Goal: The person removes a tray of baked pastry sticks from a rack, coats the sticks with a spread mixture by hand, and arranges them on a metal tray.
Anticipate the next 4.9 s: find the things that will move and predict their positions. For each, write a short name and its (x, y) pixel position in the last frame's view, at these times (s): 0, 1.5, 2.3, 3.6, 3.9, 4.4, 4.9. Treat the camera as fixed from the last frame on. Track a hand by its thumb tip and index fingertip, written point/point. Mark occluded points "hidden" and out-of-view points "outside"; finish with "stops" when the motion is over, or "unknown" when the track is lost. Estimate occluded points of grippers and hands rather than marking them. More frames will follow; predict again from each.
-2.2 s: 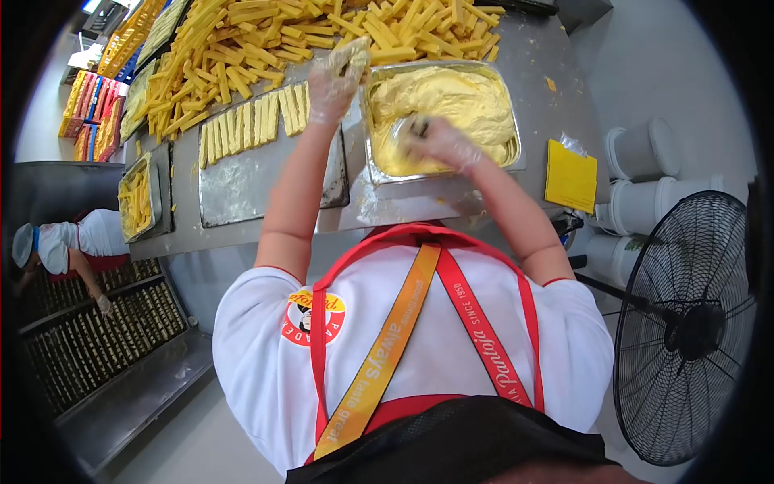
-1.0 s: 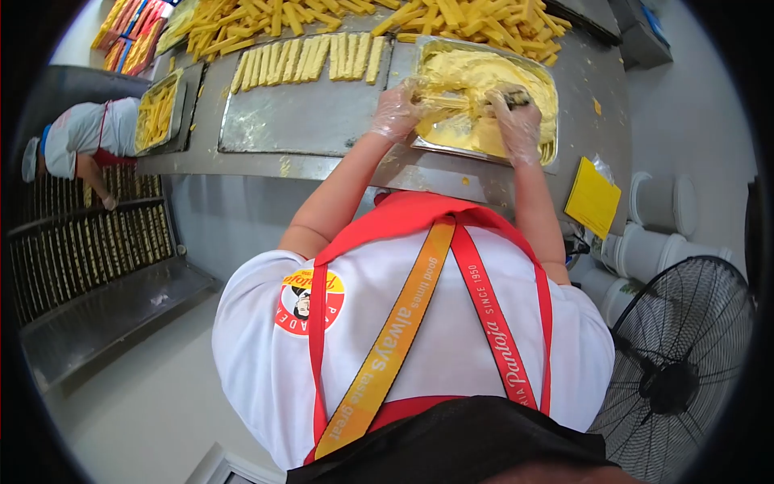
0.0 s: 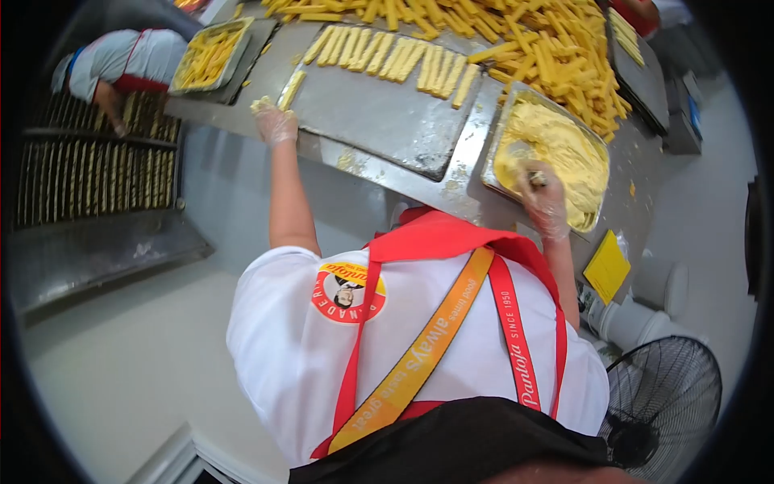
dark-handled metal spatula: (530, 167) (586, 167) (582, 159) (573, 155) (555, 156) (575, 161) (590, 165)
yellow pastry stick: hidden (530, 149) (538, 158) (299, 95) stops
yellow pastry stick: hidden hidden hidden hidden hidden (534, 89) (526, 151)
left hand: (284, 107)/(265, 98) (515, 149)/(525, 127) (507, 155)/(526, 149) (404, 76)/(394, 53) (500, 65)/(501, 54) (519, 97)/(525, 86) (515, 153)/(521, 128)
right hand: (521, 172)/(524, 169) (585, 162)/(579, 159) (578, 154)/(575, 157) (568, 148)/(568, 148) (550, 147)/(548, 151) (568, 153)/(569, 153) (592, 159)/(582, 158)

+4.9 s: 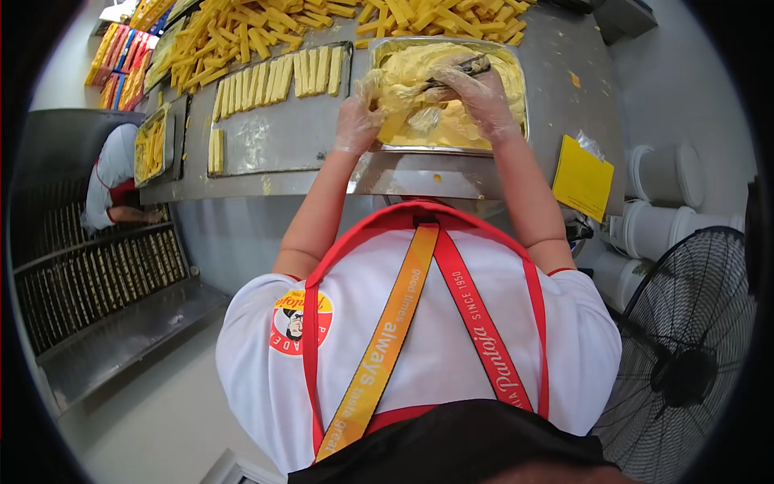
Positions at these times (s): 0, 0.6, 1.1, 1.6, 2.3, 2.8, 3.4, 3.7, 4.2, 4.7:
dark-handled metal spatula: (452, 74) (454, 73) (445, 87) (408, 95) (415, 89) (408, 108) (456, 76) (459, 76) (442, 77) (445, 79)
yellow pastry stick: (404, 99) (405, 98) (230, 129) (224, 144) stops
yellow pastry stick: hidden hidden hidden hidden hidden (325, 18) (401, 98) (400, 94) (401, 97) (395, 98)
left hand: (386, 108)/(379, 82) (387, 109)/(382, 98) (236, 150)/(231, 151) (223, 157)/(213, 157) (368, 29)/(369, 22) (333, 13)/(329, 1) (387, 107)/(383, 91) (387, 103)/(382, 90) (383, 99)/(378, 90) (377, 108)/(372, 103)
right hand: (446, 67)/(442, 72) (443, 68)/(444, 70) (437, 81)/(441, 79) (394, 95)/(400, 93) (409, 76)/(419, 74) (397, 118)/(407, 121) (446, 70)/(450, 69) (451, 73)/(453, 74) (433, 71)/(433, 73) (438, 77)/(439, 78)

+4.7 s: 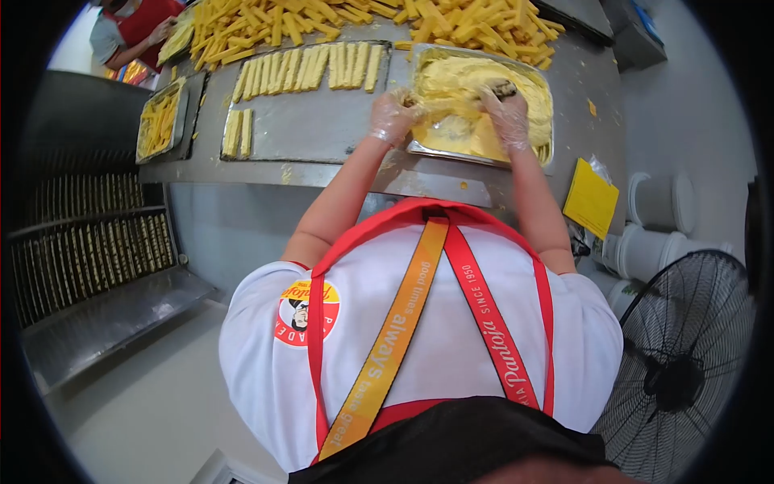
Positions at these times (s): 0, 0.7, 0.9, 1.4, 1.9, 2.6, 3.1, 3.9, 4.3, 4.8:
dark-handled metal spatula: (489, 93) (473, 103) (454, 118) (486, 82) (462, 111) (499, 97) (494, 97) (491, 95) (458, 117) (464, 99)
yellow pastry stick: (440, 104) (254, 127) stops
yellow pastry stick: hidden hidden hidden hidden (410, 18) (443, 103) (441, 104) (265, 123) (258, 124) (258, 129)
left hand: (422, 111)/(416, 105) (255, 147)/(246, 149) (252, 148)/(237, 151) (428, 27)/(423, 11) (426, 30)/(425, 12) (432, 111)/(426, 88) (426, 111)/(422, 103) (266, 143)/(259, 144) (263, 142)/(244, 136) (436, 38)/(420, 24)
right hand: (483, 91)/(483, 91) (462, 100)/(466, 99) (444, 123)/(445, 120) (471, 83)/(472, 83) (463, 108)/(464, 100) (489, 92)/(490, 90) (492, 91)/(486, 91) (484, 90)/(485, 92) (449, 120)/(453, 120) (457, 102)/(458, 103)

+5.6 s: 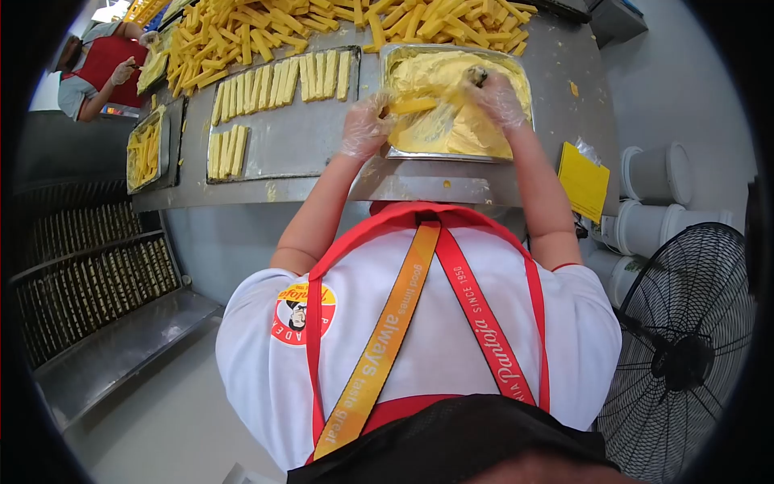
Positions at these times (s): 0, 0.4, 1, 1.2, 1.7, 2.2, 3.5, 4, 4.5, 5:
dark-handled metal spatula: (466, 87) (474, 86) (466, 96) (471, 96) (463, 98) (436, 109) (454, 93) (457, 90) (471, 81) (455, 92)
yellow pastry stick: (411, 106) (419, 101) (415, 104) (417, 106) (282, 119) (250, 146) stops
left hand: (395, 117)/(392, 99) (396, 114)/(392, 96) (397, 115)/(391, 107) (395, 116)/(390, 110) (279, 144)/(273, 140) (248, 167)/(232, 168) (392, 106)/(393, 94) (397, 114)/(392, 94) (396, 116)/(390, 98) (402, 114)/(397, 112)
right hand: (465, 86)/(470, 82) (463, 86)/(466, 86) (461, 91)/(459, 92) (460, 93)/(461, 89) (454, 95)/(457, 93) (428, 113)/(430, 107) (453, 79)/(464, 79) (447, 88)/(447, 86) (456, 80)/(458, 80) (447, 86)/(447, 85)

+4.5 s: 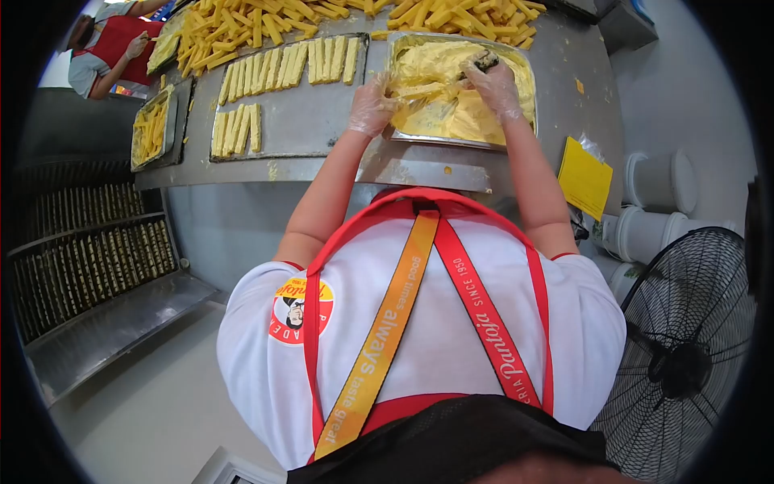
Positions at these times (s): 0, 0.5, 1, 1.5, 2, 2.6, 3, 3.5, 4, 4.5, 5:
dark-handled metal spatula: (475, 68) (458, 75) (468, 74) (430, 66) (426, 94) (463, 70) (479, 68) (470, 72) (471, 78) (460, 87) (460, 84)
yellow pastry stick: (418, 91) (417, 89) (410, 91) (260, 128) stops
yellow pastry stick: hidden hidden hidden hidden hidden hidden (388, 14) (415, 91) (415, 84) (417, 91) (410, 85)
left hand: (399, 99)/(394, 81) (405, 96)/(400, 95) (394, 100)/(386, 91) (263, 145)/(256, 143) (278, 109)/(262, 104) (415, 29)/(408, 23) (388, 20)/(385, 15) (397, 93)/(397, 78) (398, 95)/(396, 85) stops
right hand: (460, 66)/(463, 67) (450, 69)/(451, 69) (457, 71)/(461, 74) (414, 68)/(418, 66) (418, 89)/(425, 86) (453, 67)/(458, 66) (464, 66)/(469, 68) (457, 70)/(461, 67) (460, 70)/(461, 69) (445, 83)/(450, 81) (447, 77)/(449, 74)

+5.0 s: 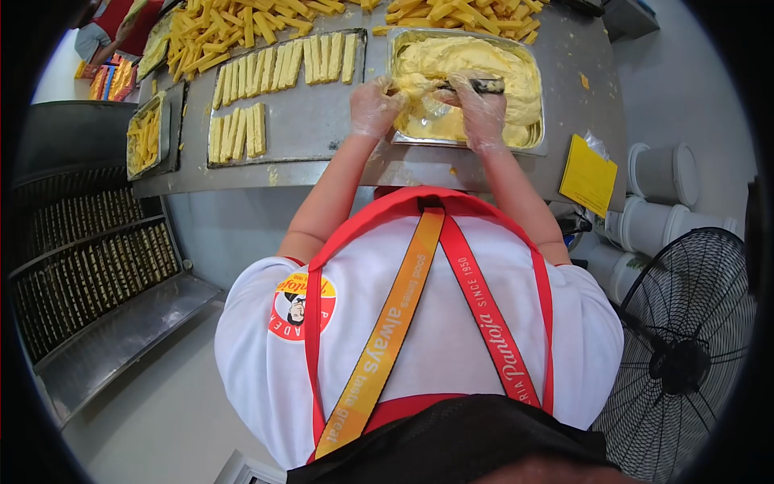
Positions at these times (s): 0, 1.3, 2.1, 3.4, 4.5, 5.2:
dark-handled metal spatula: (467, 86) (468, 76) (462, 97) (485, 75) (439, 110) (434, 99)
yellow pastry stick: (414, 86) (309, 95) stops
yellow pastry stick: hidden hidden (434, 63) (433, 105) (266, 130) (267, 124)
left hand: (407, 95)/(397, 90) (414, 30)/(402, 5) (407, 74)/(406, 57) (403, 122)/(416, 107) (271, 149)/(256, 157) (434, 18)/(426, 10)
right hand: (453, 78)/(455, 75) (459, 69)/(467, 66) (457, 85)/(467, 82) (473, 72)/(474, 72) (427, 108)/(434, 109) (430, 89)/(436, 82)

